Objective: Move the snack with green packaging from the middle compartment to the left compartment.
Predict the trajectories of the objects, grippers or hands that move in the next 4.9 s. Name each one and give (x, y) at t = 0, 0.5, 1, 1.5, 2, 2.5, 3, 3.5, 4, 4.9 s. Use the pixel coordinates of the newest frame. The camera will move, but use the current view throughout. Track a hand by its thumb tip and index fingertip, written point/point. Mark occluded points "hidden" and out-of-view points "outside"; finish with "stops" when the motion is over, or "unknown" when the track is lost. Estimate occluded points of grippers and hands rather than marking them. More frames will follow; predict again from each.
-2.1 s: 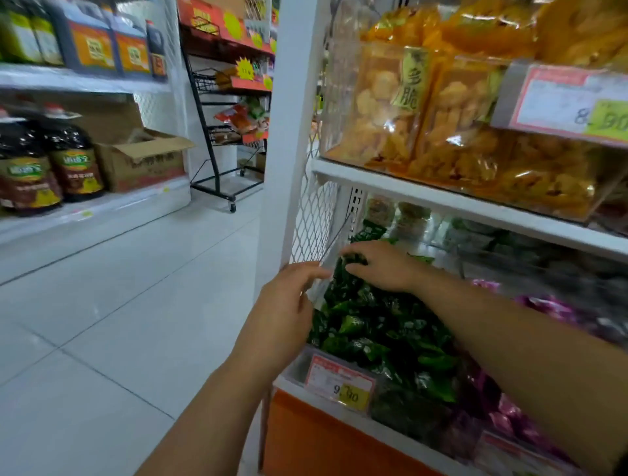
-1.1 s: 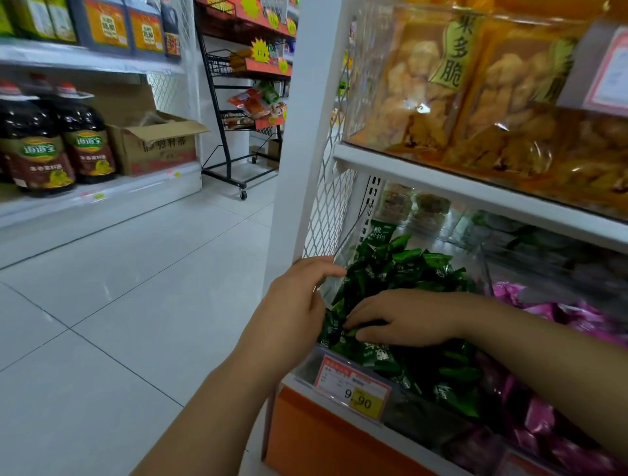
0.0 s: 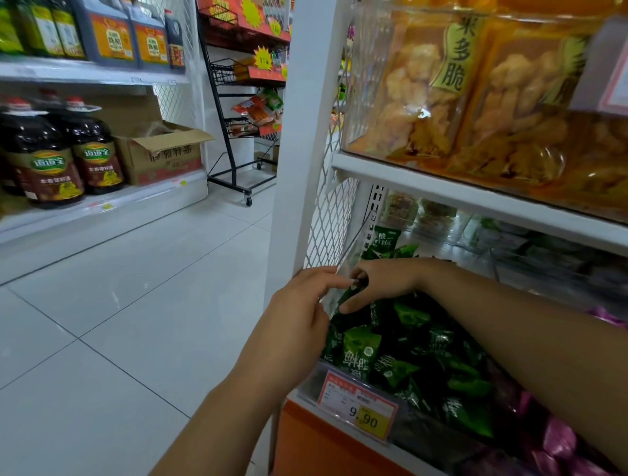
small white and green snack packet: hidden hidden hidden hidden hidden hidden (360, 264) (382, 260) outside hidden
left hand: (318, 301)/(360, 282) (320, 298)/(360, 283) (319, 298)/(359, 282) (319, 300)/(363, 284) (318, 299)/(364, 285) (320, 298)/(365, 283) (318, 299)/(361, 284) (325, 302)/(364, 285) (396, 317)/(438, 304) (540, 358)/(575, 342)
right hand: (335, 311)/(348, 288) (345, 325)/(337, 296) (369, 332)/(356, 325) (362, 266)/(354, 263) (362, 275)/(362, 279) (364, 284)/(367, 292) (363, 280)/(355, 261) (374, 271)/(376, 244) outside outside

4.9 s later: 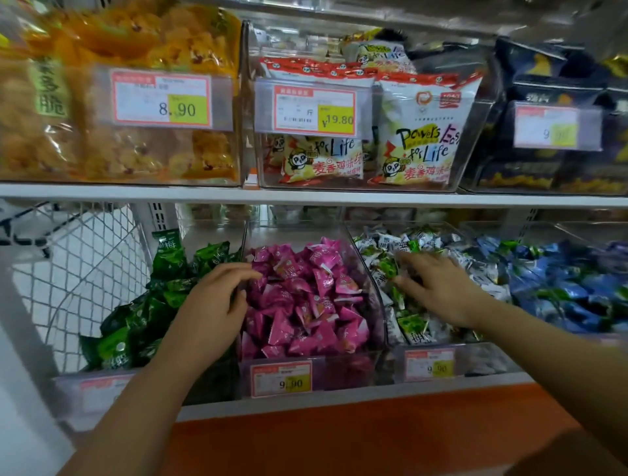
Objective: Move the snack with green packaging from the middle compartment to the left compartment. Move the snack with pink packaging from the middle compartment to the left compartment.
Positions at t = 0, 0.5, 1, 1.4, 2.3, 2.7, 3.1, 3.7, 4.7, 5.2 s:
small white and green snack packet: hidden hidden hidden hidden hidden hidden hidden (218, 280) (211, 261) (207, 251)
left hand: (245, 287)/(263, 267) (250, 285)/(264, 272) (216, 285)/(225, 256) (218, 310)/(225, 281) (239, 274)/(243, 258) (188, 272)/(200, 260) (184, 262)/(194, 256) (201, 301)/(207, 289) (219, 271)/(225, 266) (203, 243)/(200, 247)
right hand: (390, 275)/(393, 250) (384, 272)/(384, 245) (247, 283)/(220, 274) (253, 284)/(219, 281) (252, 278)/(223, 270) (250, 285)/(212, 279) (253, 284)/(220, 278) (253, 286)/(214, 279) (251, 284)/(220, 277) (244, 285)/(216, 276)

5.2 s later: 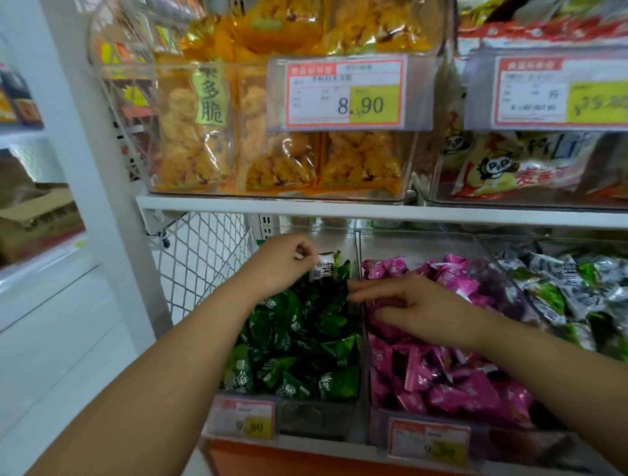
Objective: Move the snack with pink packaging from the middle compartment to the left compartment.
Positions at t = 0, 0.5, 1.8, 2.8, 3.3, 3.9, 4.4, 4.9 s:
small white and green snack packet: (325, 265) (398, 305) hidden hidden hidden hidden hidden hidden
left hand: (321, 256)/(319, 259) (399, 284)/(397, 293) (362, 318)/(374, 307) (298, 306)/(298, 305) (322, 353)/(345, 326) (298, 312)/(317, 313) (340, 334)/(351, 335) (339, 337)/(346, 332)
right hand: (374, 312)/(342, 298) (390, 321)/(386, 269) (500, 318)/(474, 293) (373, 337)/(338, 322) (376, 341)/(339, 325) (375, 339)/(338, 327) (373, 340)/(336, 320) (373, 342)/(336, 322)

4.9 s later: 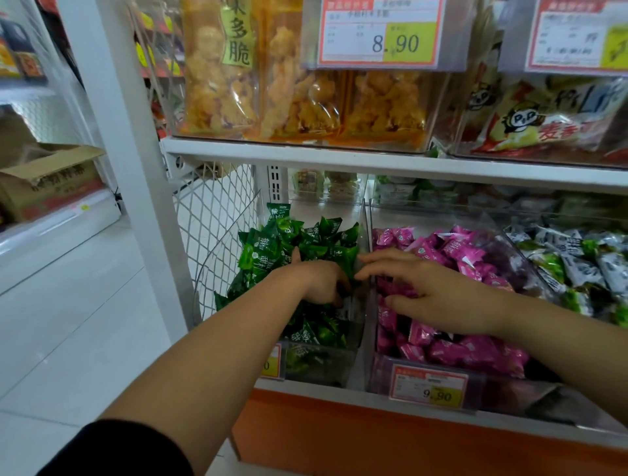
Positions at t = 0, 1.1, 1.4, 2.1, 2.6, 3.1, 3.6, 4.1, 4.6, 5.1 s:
small white and green snack packet: (344, 308) (530, 262) hidden hidden hidden hidden hidden hidden hidden hidden
left hand: (346, 297)/(352, 293) (511, 257)/(515, 257) (485, 275)/(497, 273) (371, 271)/(386, 270) (213, 312)/(232, 302) (193, 299)/(210, 293) (201, 288)/(210, 274) stops
right hand: (381, 297)/(346, 277) (496, 269)/(503, 253) outside (529, 295)/(495, 262) (295, 320)/(270, 318) (282, 327)/(253, 295) (284, 291)/(269, 280) (259, 335)/(240, 324) (297, 297)/(274, 284) (295, 275)/(278, 267)

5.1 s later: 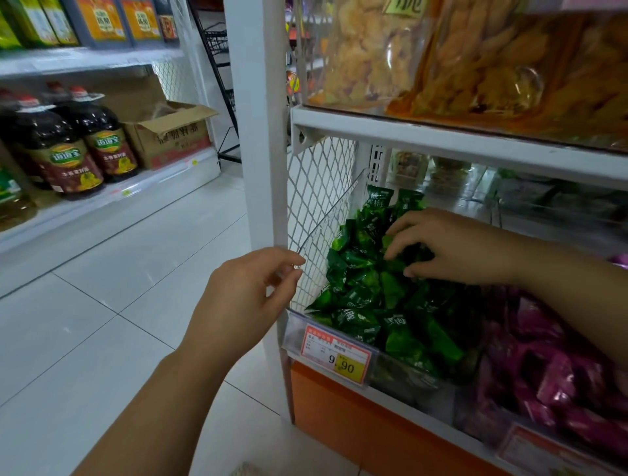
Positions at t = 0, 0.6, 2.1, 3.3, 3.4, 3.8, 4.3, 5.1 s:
left hand: (296, 273)/(305, 261) (296, 273)/(304, 261) (294, 272)/(303, 260) (461, 227)/(459, 212) (457, 254)/(450, 238) (420, 307)/(423, 293) (424, 274)/(448, 268) (427, 244)/(444, 236)
right hand: (395, 277)/(377, 263) (399, 299)/(344, 290) (389, 322)/(349, 295) (478, 253)/(459, 237) (478, 252)/(459, 238) (483, 254)/(461, 237) (480, 256)/(459, 239) (490, 254)/(464, 241)

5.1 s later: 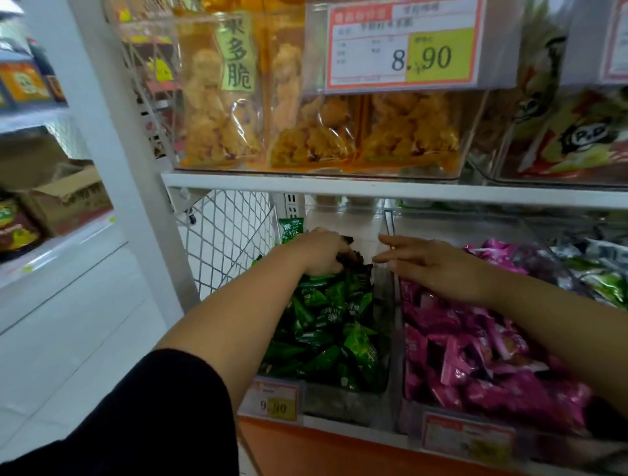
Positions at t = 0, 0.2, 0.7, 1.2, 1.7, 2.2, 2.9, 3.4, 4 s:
left hand: (342, 263)/(357, 251) (319, 267)/(328, 267) (306, 257)/(314, 249) (331, 273)/(336, 252) (258, 266)/(284, 246) (236, 290)/(267, 253) (241, 284)/(274, 253) (240, 286)/(274, 256) (239, 283)/(270, 250)
right hand: (385, 263)/(365, 256) (384, 264)/(364, 257) (383, 263)/(364, 255) (383, 263)/(364, 256) (303, 315)/(282, 282) (310, 292)/(310, 261) (320, 295)/(318, 266) (319, 325)/(319, 314) (314, 284)/(294, 247)

